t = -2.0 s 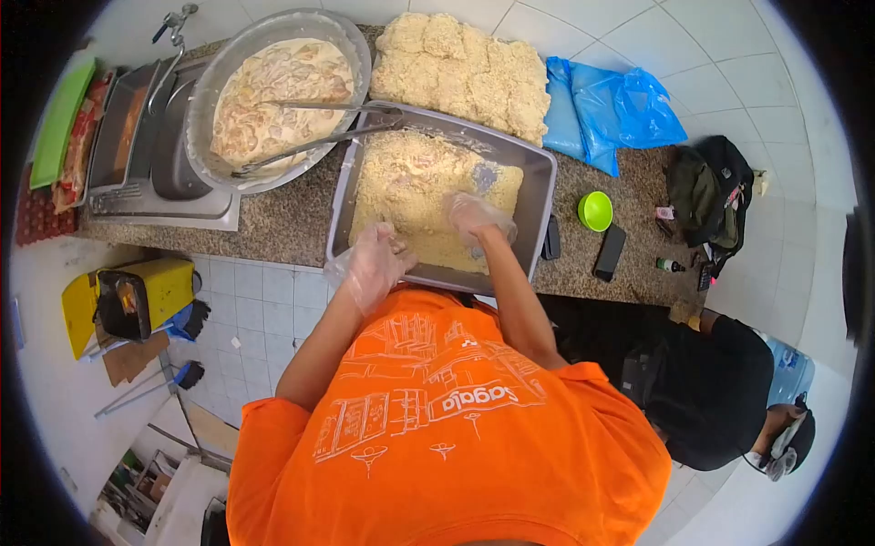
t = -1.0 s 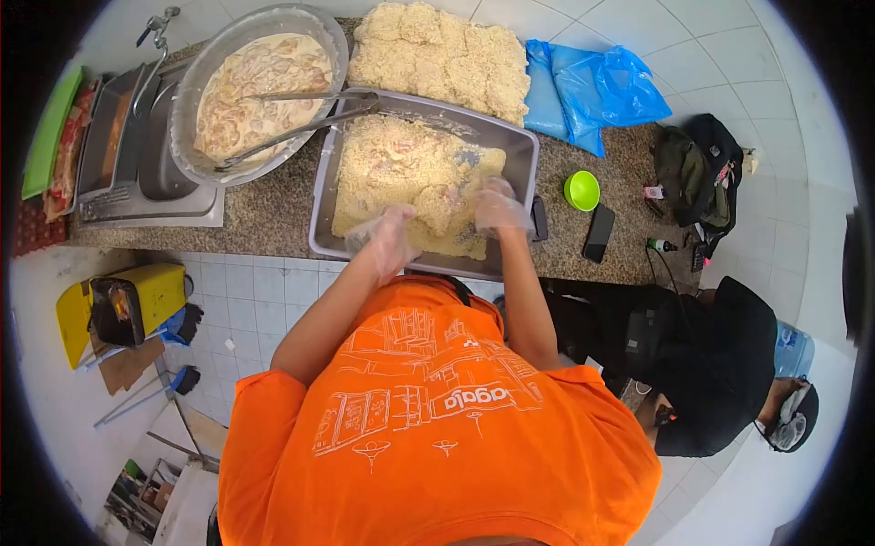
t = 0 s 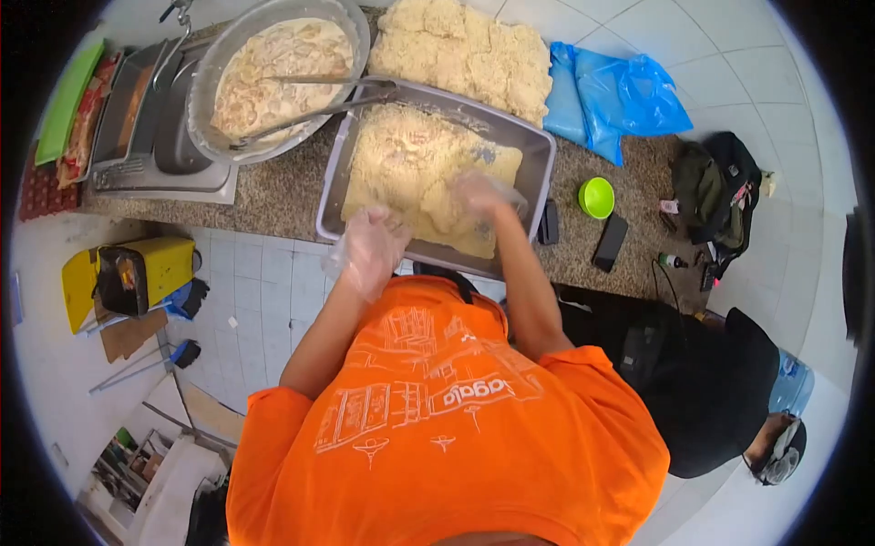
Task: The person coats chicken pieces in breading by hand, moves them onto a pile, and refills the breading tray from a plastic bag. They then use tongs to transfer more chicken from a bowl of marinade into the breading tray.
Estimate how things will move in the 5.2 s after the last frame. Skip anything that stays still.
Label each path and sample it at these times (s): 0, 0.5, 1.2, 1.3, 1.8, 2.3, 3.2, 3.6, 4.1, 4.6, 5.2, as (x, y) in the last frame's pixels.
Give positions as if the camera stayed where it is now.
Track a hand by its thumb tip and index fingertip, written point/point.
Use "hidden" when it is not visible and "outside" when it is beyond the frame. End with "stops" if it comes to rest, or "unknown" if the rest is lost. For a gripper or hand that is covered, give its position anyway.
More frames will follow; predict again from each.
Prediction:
breaded chicken piece: (443, 205) (444, 205) (463, 197) (469, 190) (469, 190) (458, 200) (452, 205) (477, 127) (484, 22) (483, 26) (482, 31)
left hand: (379, 203)/(391, 205) (383, 202)/(400, 204) (397, 197)/(409, 196) (412, 193)/(428, 192) (477, 186)/(498, 195) (415, 170)/(430, 175) (380, 198)/(406, 194) (375, 198)/(403, 191) (371, 195)/(398, 188) (363, 204)/(389, 195) (349, 206)/(376, 197)
right hand: (452, 188)/(452, 188) (457, 197)/(468, 186) (507, 180)/(510, 170) (506, 208)/(505, 200) (492, 211)/(491, 212) (473, 183)/(473, 180) (481, 195)/(487, 173) (508, 116)/(504, 99) outside (458, 31)/(475, 10) (460, 133)/(467, 131)

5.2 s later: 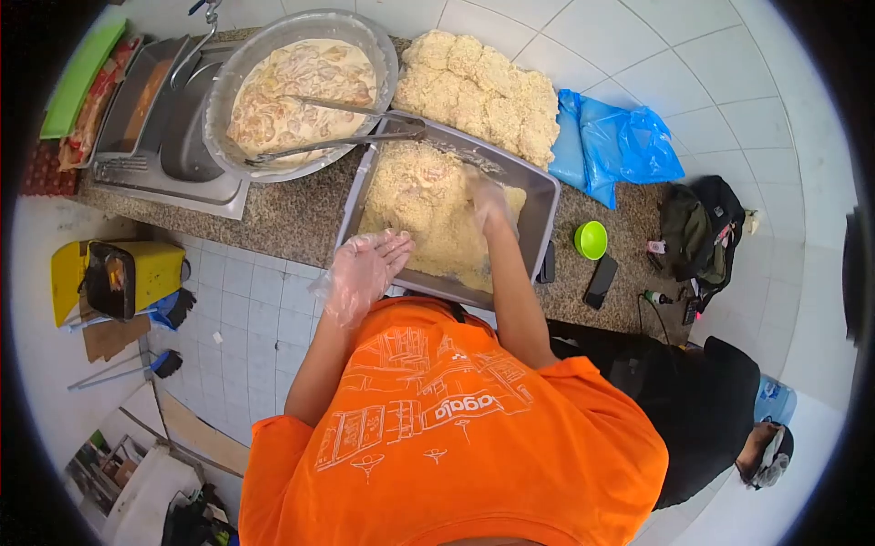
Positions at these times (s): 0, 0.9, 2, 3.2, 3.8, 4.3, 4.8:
breaded chicken piece: (444, 205) (426, 220) (460, 229) (457, 231) (490, 219) stops
left hand: (371, 238)/(396, 231) (367, 241)/(392, 233) (440, 229)/(452, 230) (413, 234)/(424, 236) (424, 232)/(436, 226) (453, 234)/(468, 236) (476, 238)/(487, 248)
right hand: (473, 174)/(478, 172) (429, 208)/(436, 209) (494, 254)/(494, 251) (462, 227)/(469, 225) (463, 269)/(459, 252) (483, 274)/(484, 275) (475, 269)/(476, 267)

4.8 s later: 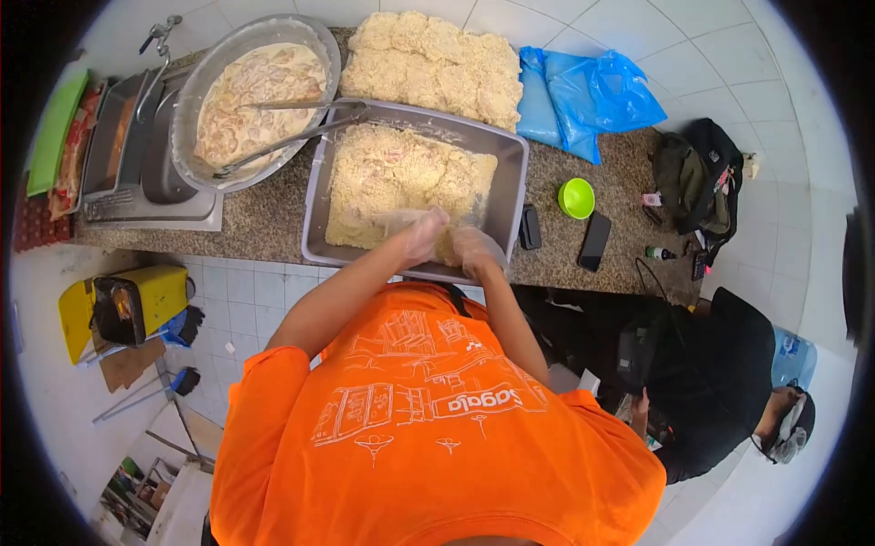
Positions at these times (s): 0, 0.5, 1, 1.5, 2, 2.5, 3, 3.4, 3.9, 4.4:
breaded chicken piece: (455, 184) (449, 184) (445, 184) (443, 199) (471, 94) (459, 68) (456, 79) stops
breaded chicken piece: hidden hidden hidden hidden hidden (382, 197) (382, 197) (386, 210) (381, 218) (410, 218)
left hand: (446, 211)/(460, 220) (403, 194)/(419, 194) (379, 216)/(397, 217) (377, 215)/(396, 217) (372, 214)/(394, 214) (366, 218)/(390, 212) (336, 223)/(358, 214) (314, 224)/(332, 214) (314, 222)/(334, 213) (321, 219)/(338, 213)
right hand: (450, 244)/(453, 242) (441, 195)/(438, 193) (460, 164)/(463, 162) (453, 197)/(462, 180) (477, 92)/(480, 73) (446, 40)/(456, 26) (447, 168)/(446, 141) (396, 205)/(398, 204) (383, 209)/(395, 203) (438, 200)/(449, 192)

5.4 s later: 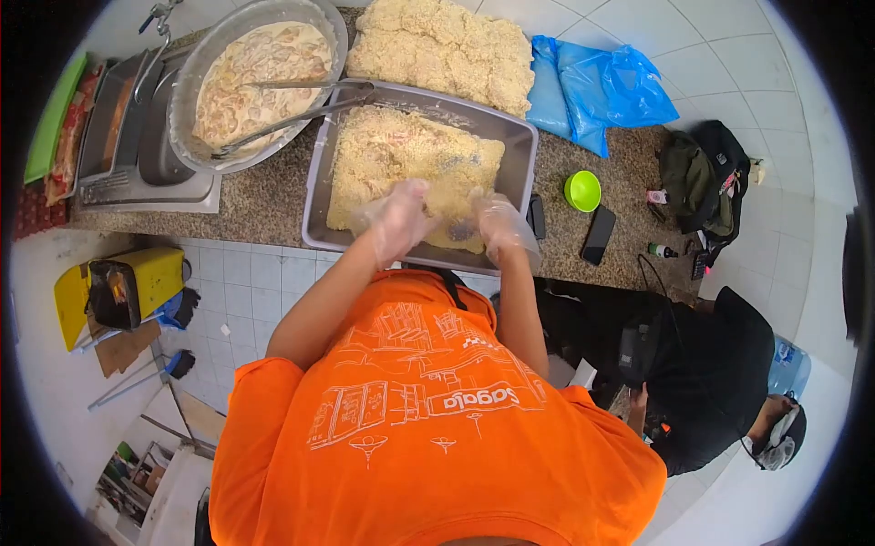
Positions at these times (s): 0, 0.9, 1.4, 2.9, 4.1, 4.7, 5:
breaded chicken piece: (451, 199) (446, 198) (460, 174) (454, 177) (510, 52) (509, 44) (509, 44)
left hand: (424, 182)/(445, 181) (377, 200)/(390, 200) (381, 202)/(393, 197) (378, 194)/(397, 194) (370, 196)/(390, 190) (318, 208)/(340, 197) (312, 209)/(334, 198)
right hand: (476, 206)/(474, 209) (461, 176)/(470, 176) (439, 231)/(430, 216) (465, 169)/(478, 162) (492, 32)/(500, 15) (422, 156)/(432, 156) (388, 201)/(395, 197)

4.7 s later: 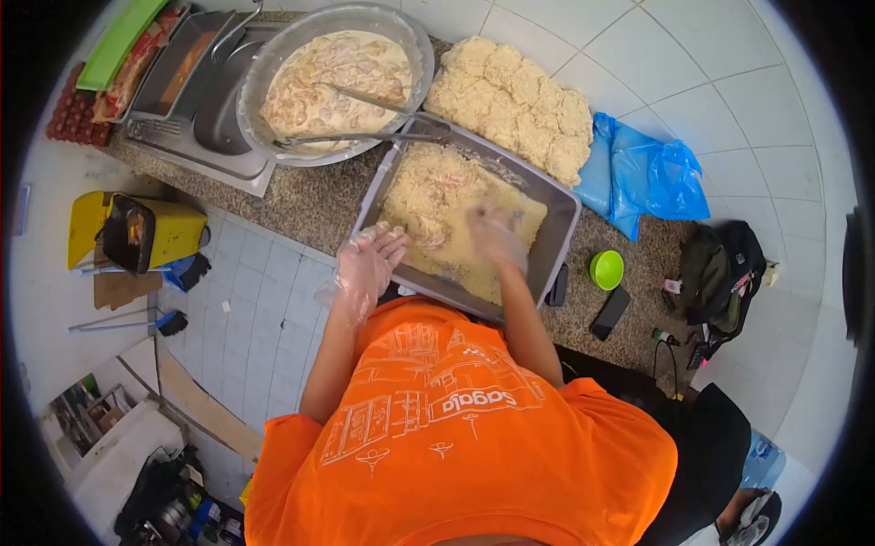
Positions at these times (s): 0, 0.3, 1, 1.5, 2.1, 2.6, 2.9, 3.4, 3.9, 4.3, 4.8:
breaded chicken piece: (429, 231) (427, 238) (488, 263) (488, 263) (487, 264) (488, 239) stops
left hand: (371, 228)/(392, 224) (365, 227)/(386, 222) (416, 212)/(429, 212) (487, 226)/(495, 231) (435, 234)/(442, 229) (426, 228)/(435, 229) (448, 238)/(449, 249) (459, 218)/(465, 222) (456, 235)/(462, 242) (468, 215)/(475, 220) (421, 227)/(427, 231)
right hand: (476, 206)/(484, 209) (430, 238)/(436, 235) (515, 206)/(520, 199) (500, 212)/(498, 226) (505, 264)/(509, 251) (493, 254)/(504, 234) (491, 276)/(496, 276) (502, 250)/(501, 246) (501, 266)/(505, 265) (505, 242)/(500, 246) (513, 228)/(515, 236)

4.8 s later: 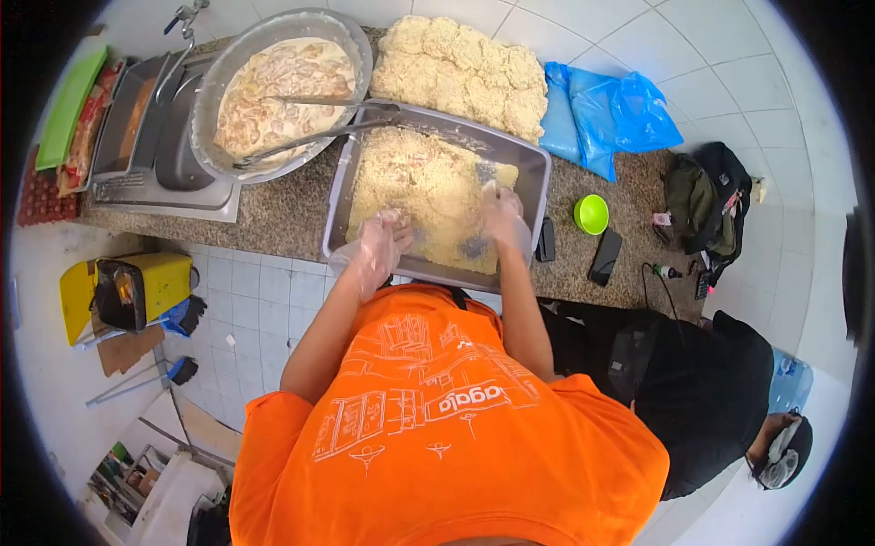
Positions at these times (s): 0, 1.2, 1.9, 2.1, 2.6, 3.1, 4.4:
breaded chicken piece: (459, 202) (463, 206) (451, 221) (458, 207) (474, 89) (400, 48) (407, 42)
left hand: (392, 211)/(401, 214) (442, 204)/(447, 205) (404, 209)/(415, 212) (397, 208)/(412, 210) (390, 207)/(405, 205) (382, 215)/(397, 210) (341, 215)/(358, 209)
right hand: (485, 192)/(489, 199) (484, 220)/(484, 218) (456, 209)/(472, 200) (469, 207)/(489, 191) (483, 82)/(487, 62) (394, 49)/(398, 40) (402, 210)/(396, 210)

